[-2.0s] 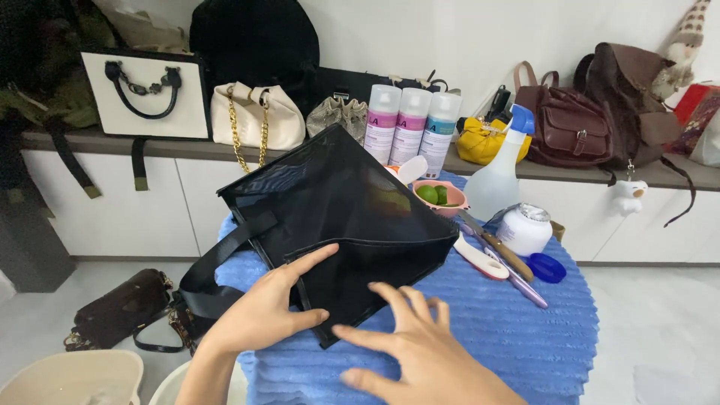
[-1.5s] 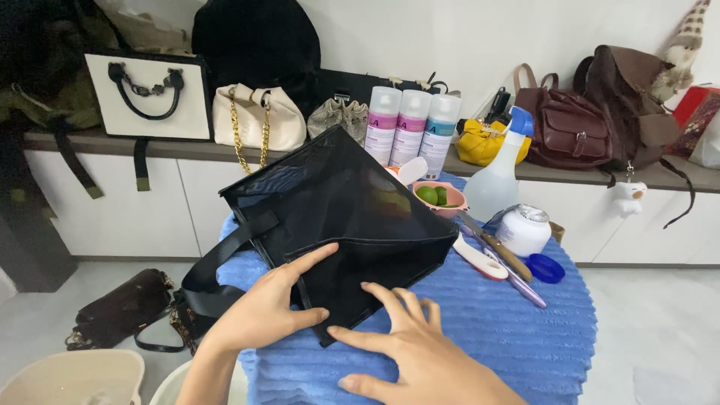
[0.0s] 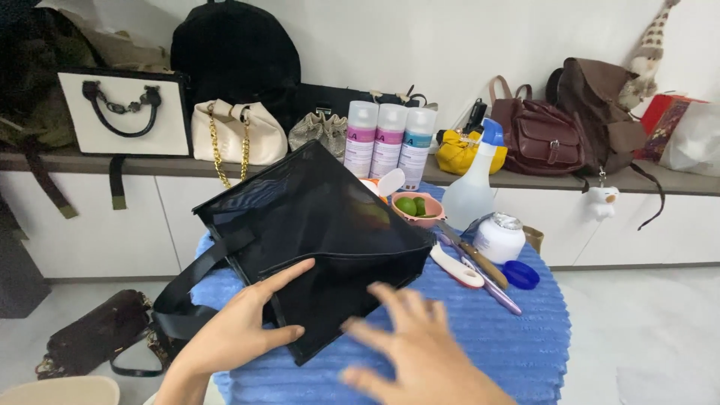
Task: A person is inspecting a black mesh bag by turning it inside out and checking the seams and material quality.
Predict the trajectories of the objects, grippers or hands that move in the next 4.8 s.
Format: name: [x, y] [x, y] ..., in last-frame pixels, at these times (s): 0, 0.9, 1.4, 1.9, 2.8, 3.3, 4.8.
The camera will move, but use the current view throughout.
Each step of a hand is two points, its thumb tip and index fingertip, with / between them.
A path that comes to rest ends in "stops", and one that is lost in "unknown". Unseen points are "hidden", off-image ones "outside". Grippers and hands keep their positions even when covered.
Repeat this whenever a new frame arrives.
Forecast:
right hand: [340, 375]/[340, 328] [503, 238]/[510, 222] [508, 242]/[520, 205] [396, 323]/[387, 290] [391, 324]/[389, 281] [385, 341]/[376, 296] [396, 307]/[404, 279]

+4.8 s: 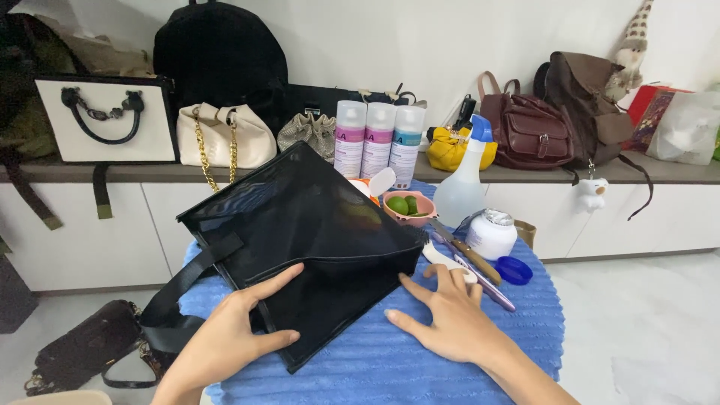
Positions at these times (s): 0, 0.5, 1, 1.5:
right hand: [389, 309]/[397, 279] [391, 303]/[400, 276] [381, 332]/[371, 291] [382, 329]/[375, 285]

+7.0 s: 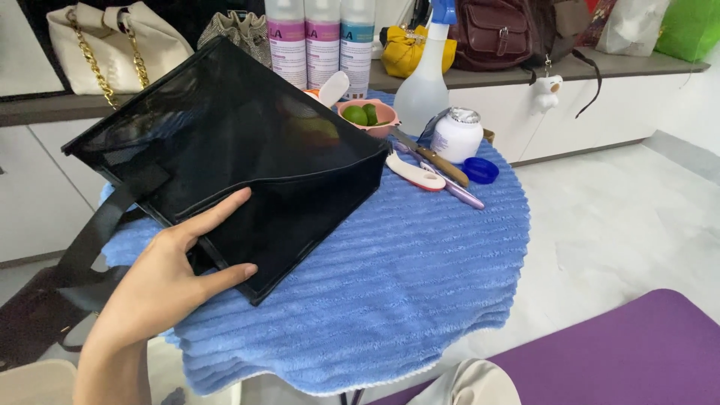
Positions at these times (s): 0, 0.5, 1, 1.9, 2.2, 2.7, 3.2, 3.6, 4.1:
black mesh bag: [231, 160] [231, 160] [237, 164] [232, 170] [232, 170] [235, 171] [220, 158] stops
left hand: [251, 269]/[250, 188] [252, 268]/[250, 188] [252, 267]/[248, 186] [247, 277]/[241, 192] [247, 275]/[242, 191] [248, 275]/[243, 190] [236, 248]/[224, 184] [224, 236]/[218, 182] [230, 241]/[221, 185]

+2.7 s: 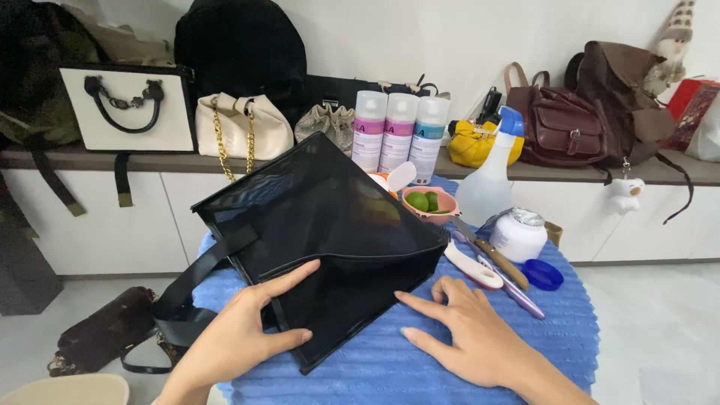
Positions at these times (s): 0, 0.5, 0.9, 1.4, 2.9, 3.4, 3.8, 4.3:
black mesh bag: [316, 242] [306, 228] [303, 226] [304, 226] [308, 236] [314, 239] [313, 237] [328, 215]
left hand: [309, 336]/[319, 259] [303, 309]/[303, 249] [297, 296]/[299, 246] [301, 302]/[300, 249] [308, 385]/[313, 256] [304, 376]/[310, 315] [291, 348]/[315, 304] [284, 280]/[278, 288]
right hand: [406, 329]/[391, 296] [393, 336]/[389, 270] [360, 349]/[373, 271] [399, 305]/[418, 269] outside/[317, 343] [359, 373]/[344, 323] [416, 254]/[434, 196] [436, 183]/[463, 147]

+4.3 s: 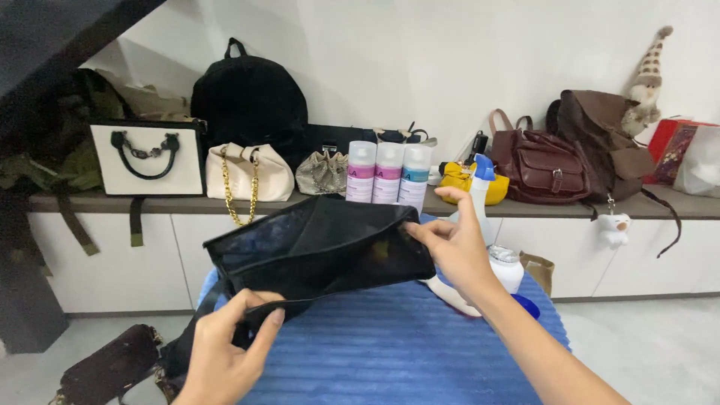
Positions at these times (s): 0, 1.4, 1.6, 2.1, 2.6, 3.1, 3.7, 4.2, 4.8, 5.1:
black mesh bag: [317, 254] [322, 262] [321, 258] [315, 261] [314, 261] [314, 264] [312, 267] stops
left hand: [278, 312]/[273, 319] [303, 312]/[297, 309] [303, 312]/[302, 310] [301, 318]/[304, 316] [301, 325]/[304, 318] [305, 323]/[302, 315] [301, 324]/[300, 317] [296, 325]/[297, 316] [294, 324]/[297, 318] [294, 319]/[294, 319]
right hand: [409, 226]/[433, 195] [468, 283]/[483, 251] [323, 365]/[337, 286] [306, 366]/[302, 305] [301, 371]/[288, 309] [270, 394]/[290, 313] [285, 371]/[316, 293] [258, 387]/[286, 305] [264, 386]/[301, 301] [335, 357]/[375, 294]

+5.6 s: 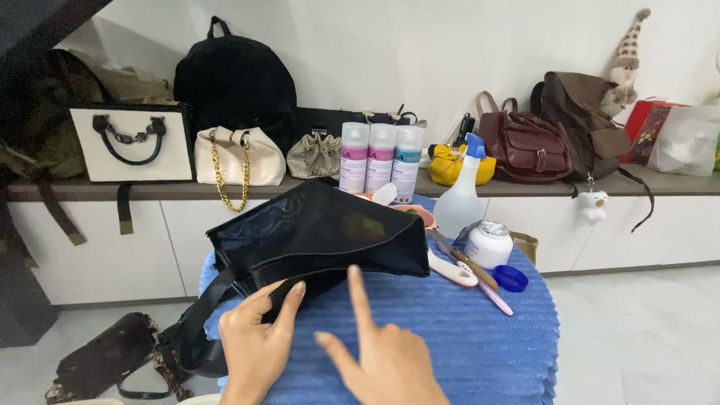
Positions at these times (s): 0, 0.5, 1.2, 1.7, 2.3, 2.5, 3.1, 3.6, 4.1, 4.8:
black mesh bag: [314, 241] [313, 242] [312, 240] [319, 229] [323, 220] [323, 218] [321, 219] [320, 221] [322, 229] [325, 217]
left hand: [299, 287]/[296, 299] [297, 286]/[287, 317] [295, 283]/[281, 308] [329, 269]/[332, 264] [334, 249]/[334, 246] [324, 247]/[323, 246] [320, 248]/[318, 248] [319, 250]/[316, 248] [332, 260]/[331, 258] [316, 249]/[313, 248]
right hand: [318, 333]/[352, 264] [323, 333]/[363, 266] [403, 284]/[400, 269] [400, 256]/[394, 226] [353, 280]/[368, 221] [352, 279]/[362, 221] [368, 278]/[396, 218] [377, 267]/[431, 218] [343, 297]/[364, 231] [381, 260]/[420, 209]

